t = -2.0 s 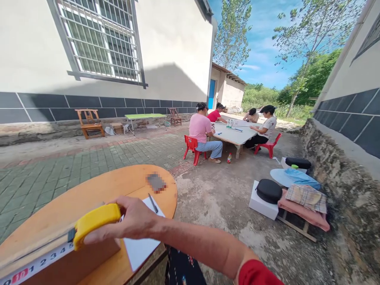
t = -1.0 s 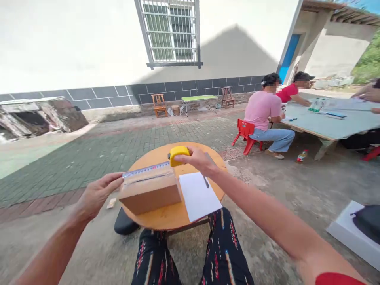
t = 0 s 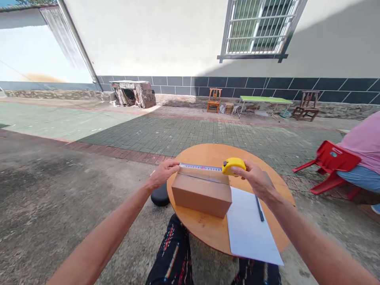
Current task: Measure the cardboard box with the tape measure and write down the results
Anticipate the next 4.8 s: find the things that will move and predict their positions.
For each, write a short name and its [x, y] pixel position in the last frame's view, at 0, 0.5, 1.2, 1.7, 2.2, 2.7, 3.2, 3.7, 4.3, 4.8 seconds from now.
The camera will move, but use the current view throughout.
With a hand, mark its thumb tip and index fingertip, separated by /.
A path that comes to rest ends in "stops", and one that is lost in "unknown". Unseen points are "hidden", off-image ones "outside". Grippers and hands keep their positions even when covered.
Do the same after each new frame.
yellow tape measure: [233, 166] [231, 167] [238, 170] [249, 174] [250, 175] [249, 173] [236, 225] [220, 255] [209, 239] [212, 210]
left hand: [181, 167]/[183, 165] [180, 167]/[182, 165] [185, 169]/[187, 167] [188, 168]/[190, 166] [187, 169]/[191, 166] [187, 166]/[187, 164] [189, 156]/[189, 156] [215, 163]/[214, 164] [213, 162]/[214, 165] [212, 157]/[211, 161]
right hand: [231, 166]/[231, 165] [230, 168]/[229, 165] [237, 171]/[236, 167] [249, 176]/[246, 172] [247, 177]/[245, 174] [247, 175]/[246, 172] [233, 242]/[227, 204] [206, 273]/[215, 228] [205, 246]/[207, 221] [210, 207]/[210, 196]

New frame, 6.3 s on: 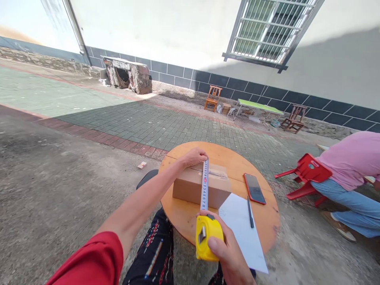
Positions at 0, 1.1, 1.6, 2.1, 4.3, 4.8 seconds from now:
yellow tape measure: [208, 237] hidden hidden [221, 236] outside outside
brown cardboard box: [201, 185] [201, 175] [197, 164] [192, 178] stops
left hand: [206, 159]/[208, 162] [201, 164]/[205, 163] [206, 155]/[203, 151] [175, 162]/[175, 155] [166, 196]/[167, 188] [184, 225]/[183, 217]

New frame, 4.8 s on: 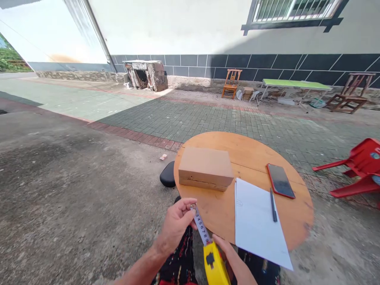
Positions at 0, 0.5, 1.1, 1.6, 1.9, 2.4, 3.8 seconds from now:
yellow tape measure: [215, 265] [216, 193] [201, 154] stops
black pen: [273, 205] [273, 205] [273, 205] [273, 205] [275, 206] [292, 214] [281, 203]
left hand: [197, 209]/[197, 202] [183, 221]/[189, 223] [180, 206]/[183, 194] [186, 185]/[180, 171] [226, 231]/[235, 222] [238, 237]/[247, 227] [259, 212]/[262, 207]

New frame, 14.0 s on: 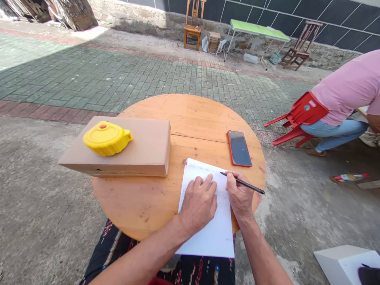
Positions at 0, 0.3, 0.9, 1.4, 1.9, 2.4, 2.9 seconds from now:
black pen: [242, 182] [240, 181] [238, 180] [239, 181] [249, 182] [224, 181] [225, 183]
left hand: [213, 196]/[216, 187] [213, 196]/[216, 187] [213, 196]/[216, 187] [213, 196]/[216, 188] [213, 196]/[216, 187] [213, 197]/[215, 189] [208, 209]/[214, 201]
right hand: [230, 173]/[225, 174] [228, 173]/[224, 173] [227, 172]/[222, 173] [227, 173]/[223, 174] [236, 171]/[236, 168] [229, 180]/[219, 170] [236, 182]/[226, 171]

